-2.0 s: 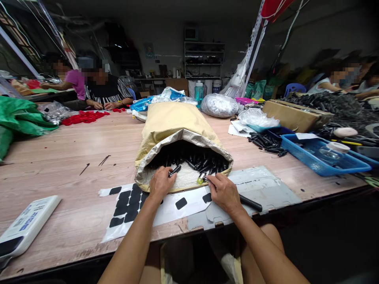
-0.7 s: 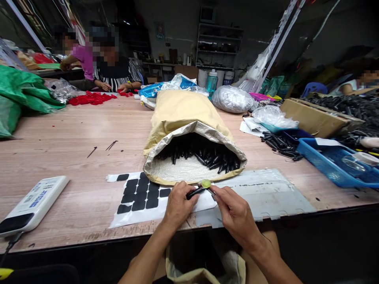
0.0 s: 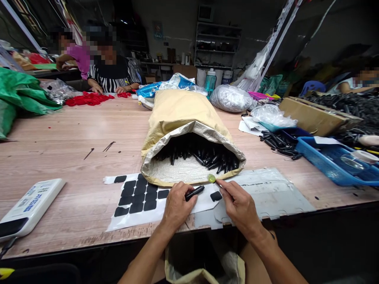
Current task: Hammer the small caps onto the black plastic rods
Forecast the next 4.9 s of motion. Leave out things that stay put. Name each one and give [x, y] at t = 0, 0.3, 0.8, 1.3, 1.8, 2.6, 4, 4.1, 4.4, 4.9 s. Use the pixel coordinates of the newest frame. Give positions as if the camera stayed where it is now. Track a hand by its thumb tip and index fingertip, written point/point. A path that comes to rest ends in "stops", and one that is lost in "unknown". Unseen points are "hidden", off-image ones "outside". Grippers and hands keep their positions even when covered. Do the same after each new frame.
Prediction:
small mallet with yellow head and black handle: [240, 205] [243, 196] stops
left hand: [194, 195]/[195, 193] [194, 195]/[195, 193] [195, 193]/[197, 193] [194, 192]/[196, 192] [193, 188]/[193, 198] [193, 188]/[192, 201] unknown
right hand: [224, 190]/[216, 179] [226, 181]/[219, 175] [202, 192]/[203, 191] [207, 191]/[206, 187] [213, 188]/[211, 182] [222, 180]/[220, 179] stops

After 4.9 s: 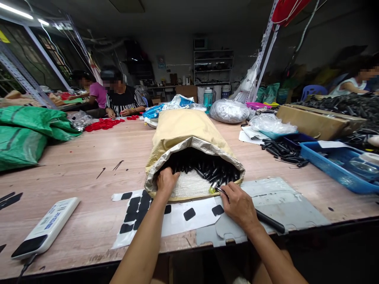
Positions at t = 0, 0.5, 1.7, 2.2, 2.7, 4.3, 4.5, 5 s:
small mallet with yellow head and black handle: [246, 208] [246, 209] [233, 230] [241, 223] [248, 213] stops
left hand: [178, 173]/[173, 175] [195, 205]/[195, 202] [195, 211]/[195, 209] [194, 210]/[195, 207] [192, 210]/[193, 205] [223, 275]/[221, 258] [219, 283]/[219, 272] [184, 166]/[184, 168]
right hand: [223, 192]/[221, 192] [223, 192]/[221, 190] [211, 209]/[202, 199] [221, 201]/[214, 192] [225, 195]/[220, 190] stops

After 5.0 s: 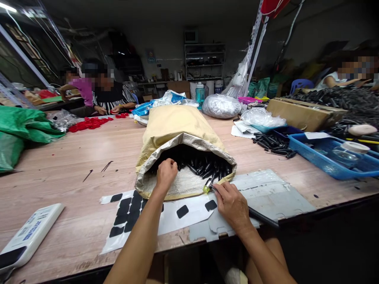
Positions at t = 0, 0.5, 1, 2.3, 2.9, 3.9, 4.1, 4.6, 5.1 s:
small mallet with yellow head and black handle: [241, 207] [241, 208] [242, 208] [226, 221] [225, 220] [237, 205] stops
left hand: [176, 163]/[177, 165] [173, 170]/[171, 170] [186, 205]/[189, 199] [190, 207]/[191, 201] stops
right hand: [219, 192]/[214, 186] [219, 191]/[214, 186] [219, 192]/[214, 186] [204, 200]/[198, 193] [204, 199]/[198, 190] [214, 190]/[210, 181] [198, 206]/[195, 189] [192, 207]/[195, 205] [193, 208]/[196, 202]

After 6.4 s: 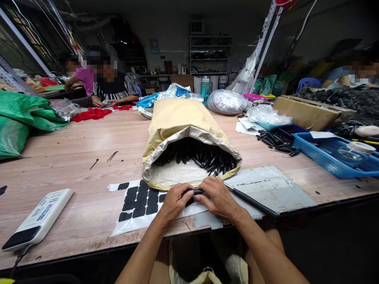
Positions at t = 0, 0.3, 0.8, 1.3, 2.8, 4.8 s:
left hand: [194, 192]/[196, 193] [192, 193]/[195, 197] [193, 194]/[196, 195] [195, 195]/[197, 196] [195, 194]/[198, 192] [214, 265]/[214, 258]
right hand: [197, 196]/[199, 193] [196, 197]/[200, 200] [198, 202]/[204, 198] [197, 199]/[204, 199] [199, 195]/[202, 194] [216, 183]/[214, 185]

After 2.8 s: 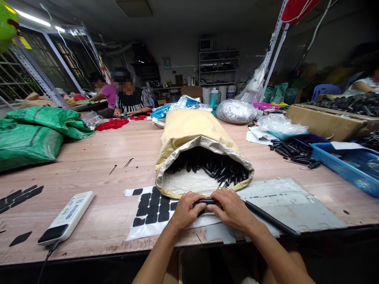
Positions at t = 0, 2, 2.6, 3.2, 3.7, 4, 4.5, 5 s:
small mallet with yellow head and black handle: [258, 211] [258, 210] [258, 210] [257, 210] [259, 212] [246, 226] [248, 228] [257, 212]
black plastic rod: hidden hidden hidden [203, 194] [207, 203] stops
left hand: [206, 204]/[209, 202] outside/[227, 278] [191, 165]/[189, 165] [201, 201]/[205, 194] [205, 207]/[206, 202] stops
right hand: [210, 205]/[214, 204] [227, 194]/[226, 195] [239, 191]/[237, 193] [234, 194]/[234, 192] [236, 190]/[234, 187] [222, 202]/[216, 198] [224, 206]/[217, 197] [234, 192]/[230, 186]

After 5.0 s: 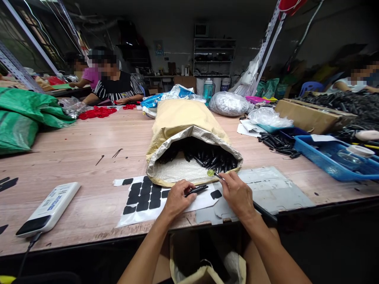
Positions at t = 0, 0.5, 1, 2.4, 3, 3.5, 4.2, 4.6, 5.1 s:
small mallet with yellow head and black handle: [243, 196] [241, 195] [241, 195] [241, 195] [241, 195] [241, 196] [234, 206] [241, 202] [234, 207]
black plastic rod: [197, 189] [197, 190] [196, 190] [196, 189] [190, 185] [195, 191] stops
right hand: [223, 179]/[219, 175] [202, 194]/[201, 192] [196, 195]/[194, 190] [196, 194]/[200, 197] [197, 198]/[199, 192] [226, 185]/[227, 184] [222, 194]/[215, 185] [227, 189]/[221, 180] [220, 194]/[213, 186]

